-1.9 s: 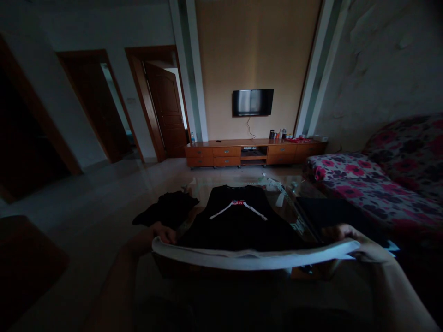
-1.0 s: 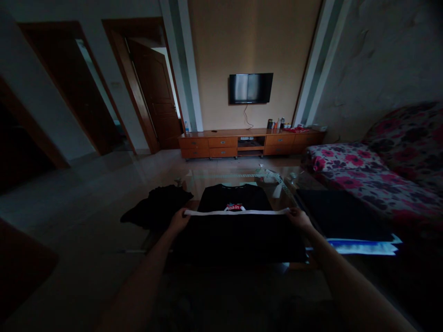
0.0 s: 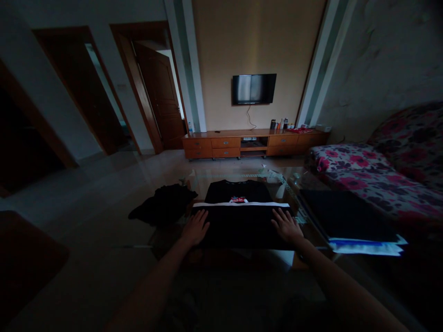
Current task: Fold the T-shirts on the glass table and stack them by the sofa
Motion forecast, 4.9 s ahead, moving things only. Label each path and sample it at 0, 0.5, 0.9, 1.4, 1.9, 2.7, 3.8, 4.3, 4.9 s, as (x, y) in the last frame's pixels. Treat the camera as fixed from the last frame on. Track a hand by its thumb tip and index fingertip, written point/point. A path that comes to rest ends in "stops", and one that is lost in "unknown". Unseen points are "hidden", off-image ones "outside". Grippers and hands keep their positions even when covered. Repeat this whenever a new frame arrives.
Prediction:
left hand: (208, 223)/(208, 213) (219, 230)/(219, 219) (229, 237)/(226, 220) (240, 235)/(239, 221) (223, 234)/(219, 216) (231, 220)/(230, 208) (211, 207)/(204, 200) (232, 228)/(230, 215) (204, 225)/(201, 212)
right hand: (273, 221)/(274, 211) (265, 224)/(268, 212) (253, 232)/(260, 216) (236, 226)/(239, 215) (257, 228)/(262, 214) (235, 216)/(238, 204) (274, 209)/(283, 200) (248, 225)/(252, 214) (282, 226)/(284, 212)

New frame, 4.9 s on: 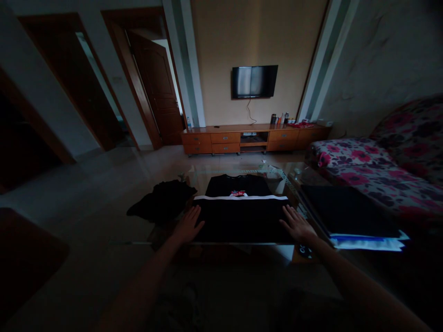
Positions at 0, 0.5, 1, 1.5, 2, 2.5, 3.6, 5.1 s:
left hand: (203, 221)/(201, 208) (205, 216)/(201, 209) (208, 185)/(207, 185) (212, 181)/(212, 176) (211, 174)/(213, 172) (199, 206)/(204, 203) (230, 223)/(230, 205) (226, 206)/(219, 195)
right hand: (282, 221)/(284, 208) (281, 215)/(282, 204) (268, 185)/(269, 181) (263, 181)/(259, 174) (264, 172)/(260, 170) (284, 205)/(276, 201) (253, 220)/(252, 205) (245, 205)/(247, 195)

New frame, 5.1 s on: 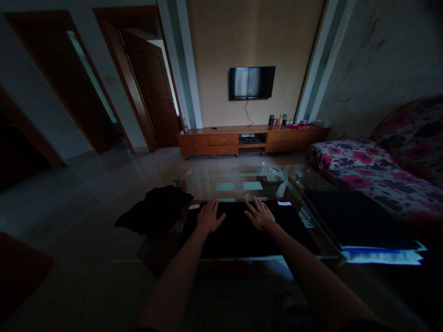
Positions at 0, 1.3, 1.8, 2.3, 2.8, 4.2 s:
left hand: (225, 214)/(218, 202) (236, 220)/(236, 203) (217, 214)/(212, 202) (207, 215)/(204, 203) (230, 232)/(232, 217) (207, 226)/(205, 211)
right hand: (246, 212)/(247, 202) (231, 212)/(235, 201) (267, 211)/(271, 201) (272, 211)/(278, 200) (249, 222)/(253, 208) (278, 220)/(284, 207)

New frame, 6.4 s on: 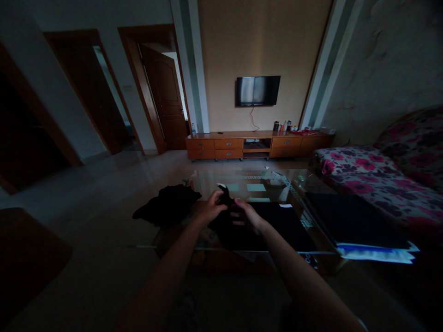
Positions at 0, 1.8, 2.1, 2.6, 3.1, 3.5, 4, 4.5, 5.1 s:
black T-shirt with white hem and chest print: (258, 226) (270, 221) (267, 228) (252, 245) (249, 246) (249, 254) (260, 230) (247, 226) (255, 221)
left hand: (231, 204)/(231, 191) (225, 225)/(227, 223) (234, 220)/(223, 195) (240, 233)/(241, 219) (241, 230)/(243, 221) (242, 233)/(246, 226) (230, 228)/(231, 222) (218, 201)/(227, 205) (227, 221)/(233, 219)
right hand: (238, 200)/(232, 202) (276, 205)/(277, 201) (265, 211)/(260, 204) (254, 221)/(248, 214) (253, 210)/(248, 214) (252, 241)/(244, 221) (272, 212)/(267, 202) (266, 199)/(263, 200) (273, 198)/(270, 200)

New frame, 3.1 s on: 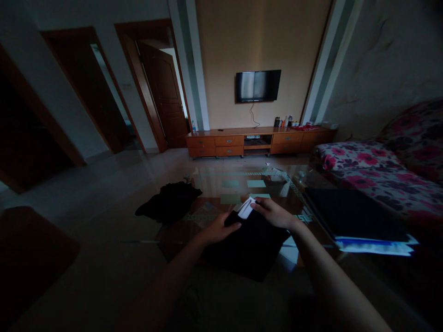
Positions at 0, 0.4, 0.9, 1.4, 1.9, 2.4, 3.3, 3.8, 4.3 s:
black T-shirt with white hem and chest print: (248, 240) (248, 247) (258, 225) (246, 221) (254, 216) (255, 214) (242, 202) (233, 216) (243, 225)
left hand: (240, 225)/(242, 216) (241, 227)/(245, 221) (230, 223)/(231, 217) (217, 197)/(226, 201) (226, 216)/(232, 214) (224, 220)/(223, 201) (204, 199)/(211, 192) unknown
right hand: (251, 205)/(247, 209) (250, 235)/(242, 216) (270, 207)/(266, 197) (265, 195)/(261, 195) (272, 194)/(269, 196) (274, 191)/(272, 192) (268, 186)/(263, 187) (256, 204)/(254, 205) (264, 205)/(267, 201)

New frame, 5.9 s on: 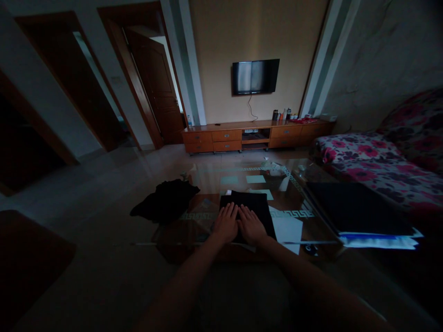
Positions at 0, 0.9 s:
black T-shirt with white hem and chest print: (246, 217) (237, 225)
left hand: (238, 221)/(240, 207) (232, 223)/(225, 207)
right hand: (239, 222)/(239, 210) (250, 223)/(257, 216)

